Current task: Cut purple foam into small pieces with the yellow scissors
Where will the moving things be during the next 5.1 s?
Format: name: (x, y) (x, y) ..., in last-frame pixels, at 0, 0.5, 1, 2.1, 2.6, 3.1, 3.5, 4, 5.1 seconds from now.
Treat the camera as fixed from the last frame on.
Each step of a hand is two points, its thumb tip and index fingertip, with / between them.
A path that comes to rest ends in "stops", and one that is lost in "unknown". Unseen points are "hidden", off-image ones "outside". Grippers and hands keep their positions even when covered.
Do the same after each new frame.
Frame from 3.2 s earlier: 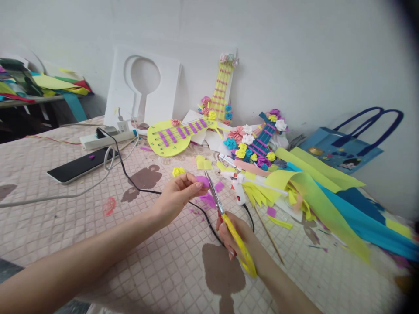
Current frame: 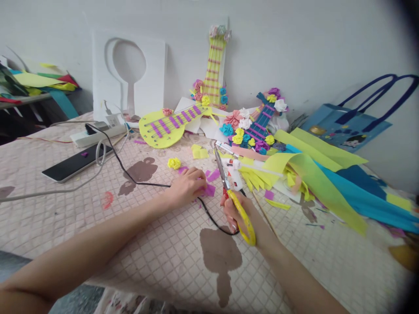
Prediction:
small purple foam piece: (209, 188) (201, 179) (209, 193) (213, 197) (213, 197) (211, 200) (211, 201) (211, 200) (216, 200)
left hand: (203, 189)/(207, 191) (201, 174)/(199, 176) (199, 178)/(200, 169) (208, 194)/(214, 192) (218, 204)/(214, 192) (214, 206)/(214, 190) (213, 204)/(213, 189) (216, 215)/(217, 197) (215, 209)/(213, 208)
right hand: (223, 198)/(224, 207) (226, 192)/(224, 201) (223, 193)/(226, 203) (218, 206)/(226, 200) (216, 205)/(224, 200) (214, 208)/(223, 203) (214, 207)/(222, 202) (217, 201)/(223, 200) (218, 203)/(226, 198)

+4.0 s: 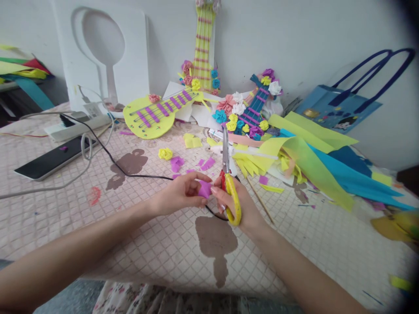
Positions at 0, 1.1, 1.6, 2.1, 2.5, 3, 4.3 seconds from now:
left hand: (210, 203)/(211, 185) (208, 197)/(207, 196) (210, 198)/(202, 196) (209, 198)/(205, 189) (208, 199)/(204, 190) (210, 201)/(205, 189) (209, 193)/(203, 198)
right hand: (210, 188)/(217, 187) (212, 191)/(219, 185) (209, 191)/(217, 188) (207, 191)/(216, 189) (203, 195)/(213, 188) (205, 191)/(215, 186) (205, 190)/(215, 187)

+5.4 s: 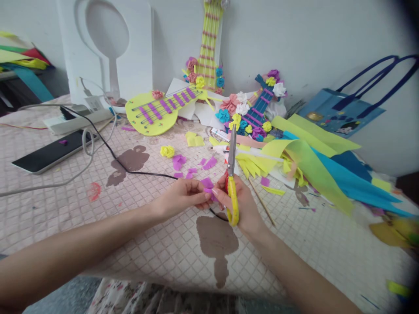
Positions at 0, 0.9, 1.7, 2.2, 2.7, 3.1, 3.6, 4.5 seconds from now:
yellow-handled scissors: (231, 178) (228, 180) (226, 180) (226, 183) (217, 189) stops
small purple foam piece: (209, 190) (208, 194) (207, 183) (202, 142) (190, 139) (196, 149) stops
left hand: (216, 196)/(210, 202) (216, 207)/(209, 207) (207, 182)/(200, 187) (198, 141)/(195, 147) (187, 136)/(183, 143) (196, 146)/(191, 153) (194, 147)/(192, 154) (196, 150)/(191, 156)
right hand: (211, 189)/(221, 187) (209, 192)/(218, 187) (209, 190)/(217, 188) (216, 190)/(218, 197) (205, 202)/(211, 203) (205, 199)/(211, 201) (205, 201)/(211, 202) (206, 196)/(209, 201)

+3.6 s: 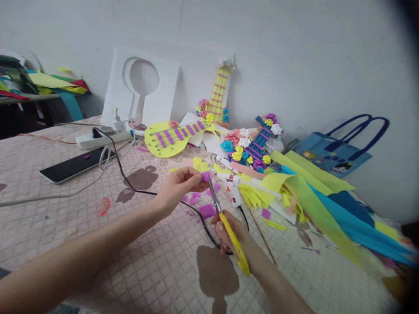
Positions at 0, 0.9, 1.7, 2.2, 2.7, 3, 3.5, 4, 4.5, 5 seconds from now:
yellow-handled scissors: (221, 215) (221, 215) (220, 215) (219, 214) (228, 209) (239, 201) stops
small purple foam piece: (206, 176) (207, 179) (206, 179) (206, 178) (210, 191) (214, 212) (216, 216) stops
left hand: (204, 175)/(201, 181) (205, 178)/(201, 183) (205, 178)/(201, 182) (205, 177)/(200, 182) (211, 190)/(205, 195) (219, 213)/(210, 215) (221, 219)/(213, 220) (220, 216)/(215, 215) (219, 220)/(214, 210) (215, 218)/(212, 212)
right hand: (209, 228)/(214, 230) (211, 223)/(212, 229) (211, 222)/(213, 230) (211, 220)/(215, 232) (218, 215)/(221, 225) (220, 217)/(227, 214) stops

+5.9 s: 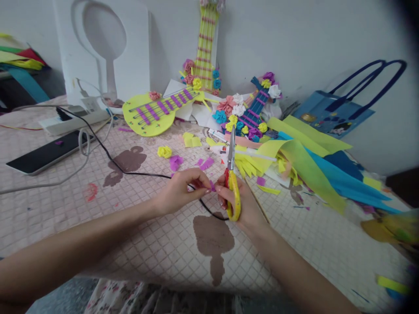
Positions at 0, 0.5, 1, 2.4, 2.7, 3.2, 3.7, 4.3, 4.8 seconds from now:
right hand: (215, 186)/(221, 184) (214, 187)/(221, 184) (211, 189)/(218, 185) stops

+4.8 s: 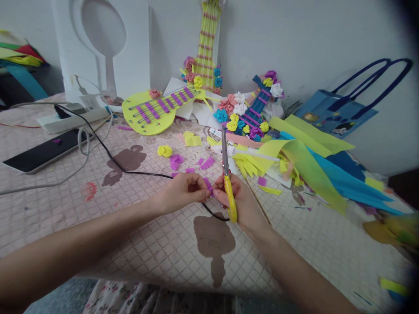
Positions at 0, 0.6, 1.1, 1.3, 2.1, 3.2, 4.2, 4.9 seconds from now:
left hand: (215, 196)/(205, 196) (213, 196)/(204, 196) (214, 200)/(207, 196) (214, 203)/(208, 198) (215, 196)/(209, 198) (216, 196)/(208, 199) (217, 191)/(210, 200) (215, 209)/(208, 206)

